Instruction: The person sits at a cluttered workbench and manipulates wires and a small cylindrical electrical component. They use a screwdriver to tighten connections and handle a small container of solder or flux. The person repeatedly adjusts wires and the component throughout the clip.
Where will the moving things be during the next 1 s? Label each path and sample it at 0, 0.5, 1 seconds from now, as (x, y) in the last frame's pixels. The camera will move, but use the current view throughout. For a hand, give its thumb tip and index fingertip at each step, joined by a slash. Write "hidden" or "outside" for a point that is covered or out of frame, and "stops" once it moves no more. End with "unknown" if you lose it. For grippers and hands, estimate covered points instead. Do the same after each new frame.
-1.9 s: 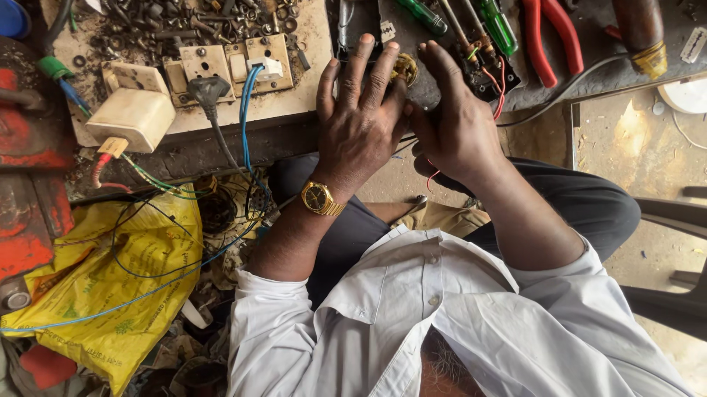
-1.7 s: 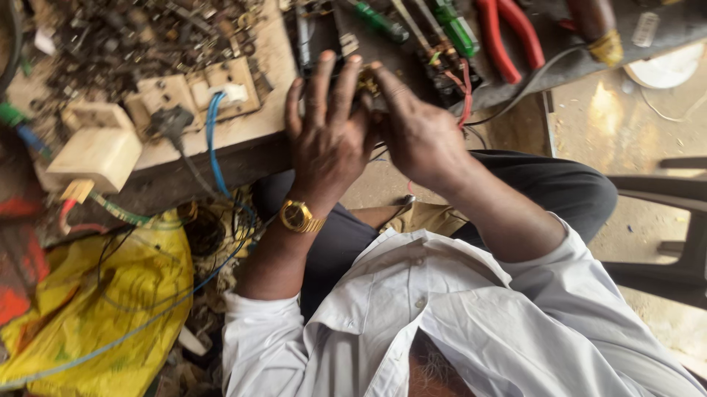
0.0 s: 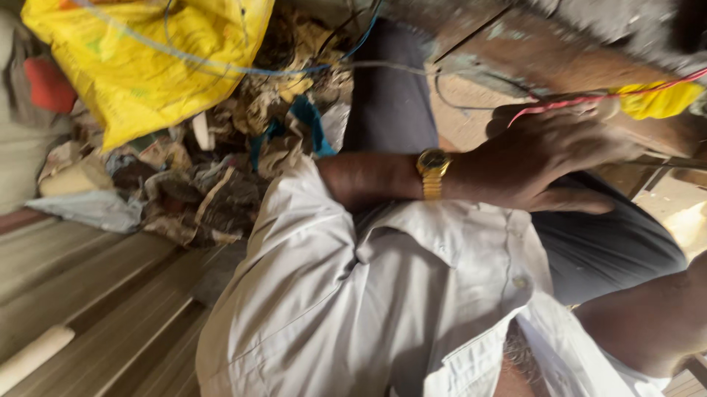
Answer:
left hand: (599, 210)/(629, 149) (542, 209)/(550, 99) (198, 247)/(211, 189)

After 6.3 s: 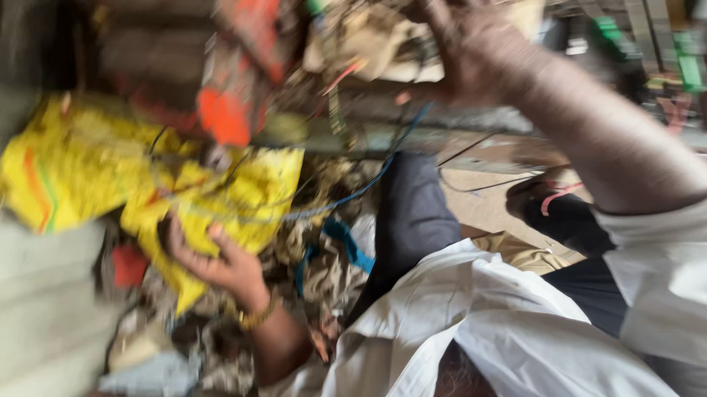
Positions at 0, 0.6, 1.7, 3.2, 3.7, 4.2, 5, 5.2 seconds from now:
left hand: (211, 224)/(174, 216) (523, 192)/(522, 159) (645, 110)/(683, 65) (631, 114)/(669, 76) (581, 114)/(599, 67) (586, 109)/(597, 56) (582, 109)/(584, 69) (587, 110)/(588, 68)
right hand: (402, 102)/outside (583, 217)/(631, 175) (695, 120)/outside (706, 105)/outside unknown

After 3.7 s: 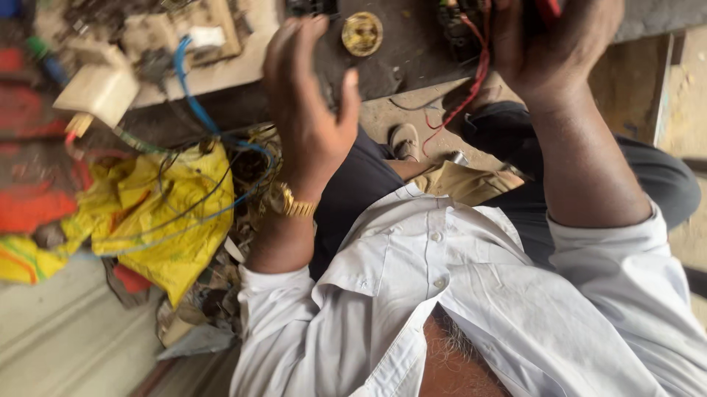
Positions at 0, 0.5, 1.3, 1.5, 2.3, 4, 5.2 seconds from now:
left hand: (349, 73)/(311, 28) (384, 44)/outside (380, 46)/(345, 6) (381, 49)/(345, 5) (377, 54)/(343, 10) (351, 77)/(312, 39) (392, 159)/(409, 142)

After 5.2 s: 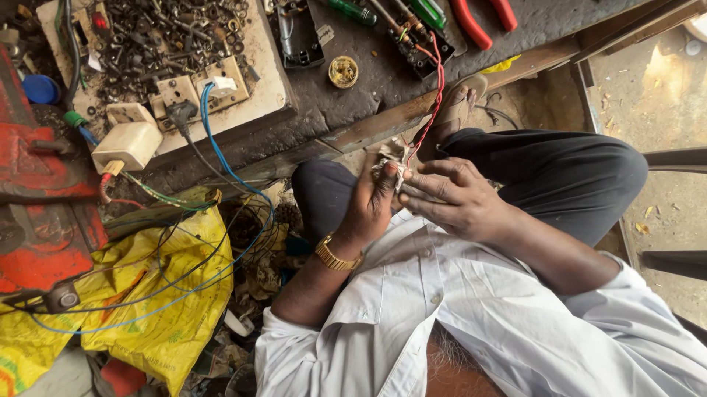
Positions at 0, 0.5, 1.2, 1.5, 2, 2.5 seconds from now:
crumpled dirty white rag: (393, 161) (413, 168) (412, 155) (417, 155) (412, 195) (336, 179)
left hand: (391, 167)/(401, 155) (407, 182)/(426, 171) (414, 168)/(408, 157) (424, 172)/(415, 162) (412, 216)/(407, 201) (339, 193)/(324, 189)
right hand: (422, 209)/(408, 193) (429, 208)/(415, 189) (426, 192)/(424, 169) (432, 181)/(429, 161) (434, 228)/(420, 200) (479, 176)/(482, 156)

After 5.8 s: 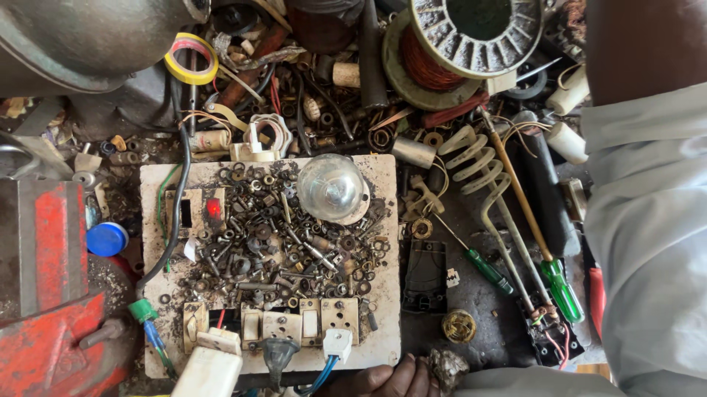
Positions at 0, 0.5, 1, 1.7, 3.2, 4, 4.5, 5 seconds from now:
crumpled dirty white rag: (447, 366) (445, 360) (451, 388) outside outside outside outside hidden
left hand: (419, 364)/(419, 365) (429, 384)/(432, 366) outside/(437, 396) outside outside outside outside (443, 361)/(442, 350)

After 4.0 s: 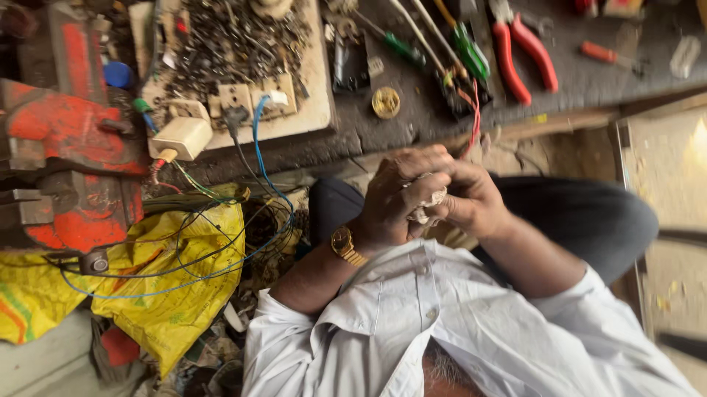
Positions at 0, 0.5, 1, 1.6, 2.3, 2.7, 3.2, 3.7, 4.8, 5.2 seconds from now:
crumpled dirty white rag: (429, 202) (426, 104) hidden hidden hidden hidden hidden hidden hidden hidden
left hand: (443, 208)/(440, 173) (420, 108)/(418, 63) (346, 83)/(330, 49) (393, 114)/(375, 72) (384, 114)/(384, 78) (393, 119)/(397, 79) (419, 137)/(412, 92) (436, 125)/(413, 77) (422, 130)/(408, 103) (404, 117)/(403, 100)
right hand: (439, 201)/(428, 187) (481, 181)/(479, 160) (459, 200)/(458, 180) (456, 233)/(452, 214) (447, 239)/(443, 216) (451, 237)/(447, 216) (487, 205)/(490, 188) (477, 187)/(481, 177) (446, 202)/(443, 185) (433, 137)/(414, 119)

